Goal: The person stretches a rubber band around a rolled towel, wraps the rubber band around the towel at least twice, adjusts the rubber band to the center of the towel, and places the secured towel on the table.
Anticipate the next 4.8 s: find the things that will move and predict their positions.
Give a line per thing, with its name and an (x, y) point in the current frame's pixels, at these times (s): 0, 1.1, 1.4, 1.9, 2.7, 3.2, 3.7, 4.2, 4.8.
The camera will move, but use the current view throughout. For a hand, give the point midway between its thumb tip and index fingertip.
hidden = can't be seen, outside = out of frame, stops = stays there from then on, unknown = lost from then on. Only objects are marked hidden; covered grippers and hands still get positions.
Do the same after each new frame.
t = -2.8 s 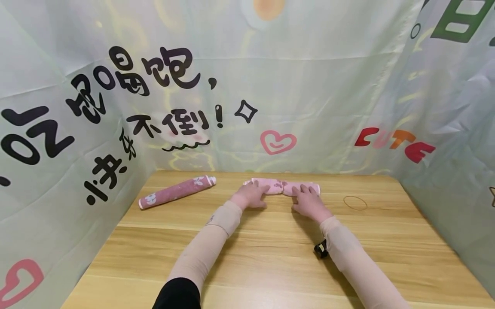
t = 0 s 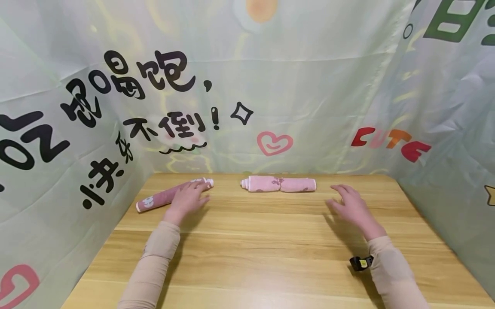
dark pink patterned rolled towel: (175, 195) (175, 193) (175, 192) (175, 192) (176, 196) (180, 195) (186, 196) (195, 197) (212, 196)
left hand: (212, 191) (201, 186) (201, 185) (199, 184) (199, 188) (202, 185) (207, 185) (214, 184) (231, 186)
right hand: (334, 193) (360, 193) (365, 196) (368, 203) (366, 202) (366, 207) (367, 209) (366, 201) (360, 190)

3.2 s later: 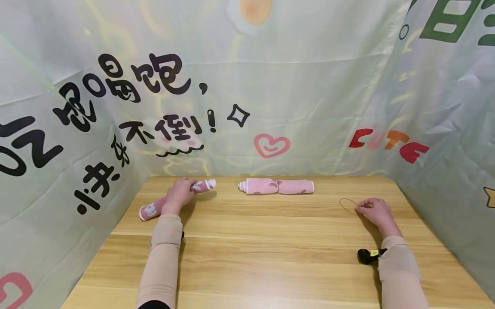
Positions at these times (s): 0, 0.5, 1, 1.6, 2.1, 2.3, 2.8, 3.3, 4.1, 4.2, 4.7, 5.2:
dark pink patterned rolled towel: (177, 198) (183, 199) (192, 200) (208, 199) (220, 202) (224, 202) (228, 204) (234, 205) (249, 205) (250, 205) (249, 204) (256, 206)
thin brown rubber band: (350, 205) (349, 207) (349, 204) (347, 202) (339, 198) (336, 198) (330, 199) (323, 198) (302, 192) (300, 191) (286, 188) (281, 193)
left hand: (199, 187) (204, 188) (211, 187) (228, 189) (242, 193) (245, 194) (248, 196) (256, 199) (270, 198) (271, 198) (270, 195) (279, 198)
right hand: (365, 209) (366, 211) (364, 203) (358, 191) (358, 190) (354, 190) (339, 193) (333, 194) (311, 191) (308, 191) (290, 193) (286, 195)

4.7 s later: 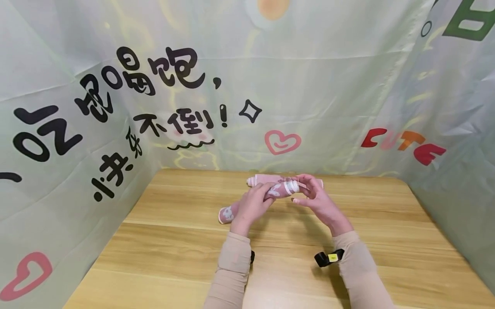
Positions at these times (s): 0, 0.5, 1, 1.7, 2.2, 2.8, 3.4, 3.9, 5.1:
dark pink patterned rolled towel: (259, 199) (266, 202) (268, 204) (270, 203) (266, 203) (260, 198) stops
thin brown rubber band: (296, 185) (291, 191) (290, 192) (286, 199) (284, 204) (278, 198) (280, 193) stops
left hand: (279, 192) (289, 195) (290, 197) (290, 193) (292, 191) (280, 182) (275, 178) (275, 178) (279, 189)
right hand: (300, 190) (295, 192) (296, 194) (294, 196) (290, 203) (289, 210) (303, 193) (306, 184) (290, 186)

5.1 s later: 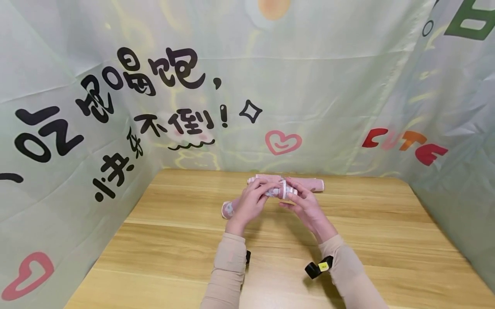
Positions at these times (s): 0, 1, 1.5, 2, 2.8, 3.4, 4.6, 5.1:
dark pink patterned rolled towel: (258, 198) (258, 201) (260, 200) (260, 196) (264, 200) (265, 204) (281, 203) (283, 203)
thin brown rubber band: (283, 191) (279, 197) (279, 195) (276, 183) (262, 177) (254, 181) (256, 195) (256, 198)
left hand: (279, 189) (276, 194) (276, 191) (276, 183) (262, 175) (255, 181) (256, 188) (257, 190)
right hand: (290, 186) (282, 197) (284, 195) (289, 191) (277, 197) (264, 198) (282, 202) (281, 202)

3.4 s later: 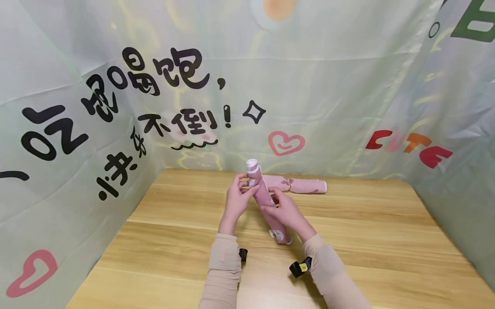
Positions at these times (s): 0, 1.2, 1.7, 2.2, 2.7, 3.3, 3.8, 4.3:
dark pink patterned rolled towel: (268, 205) (284, 204) (286, 204) (285, 203) (285, 201) (288, 208) (289, 209) (283, 204)
thin brown rubber band: (257, 181) (259, 195) (259, 199) (257, 194) (257, 194) (262, 196) (263, 198) (264, 201)
left hand: (258, 181) (259, 188) (260, 191) (254, 186) (253, 187) (264, 189) (265, 189) (257, 189)
right hand: (267, 199) (285, 203) (284, 203) (283, 202) (281, 200) (269, 199) (270, 204) (273, 208)

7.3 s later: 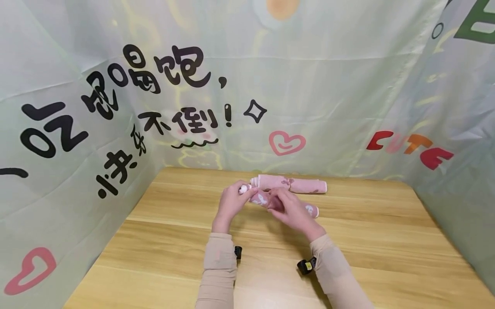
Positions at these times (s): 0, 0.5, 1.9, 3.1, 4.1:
dark pink patterned rolled towel: (278, 202) (282, 203) (288, 207) (291, 212) (287, 207)
left hand: (258, 189) (262, 190) (269, 195) (270, 197) (267, 194)

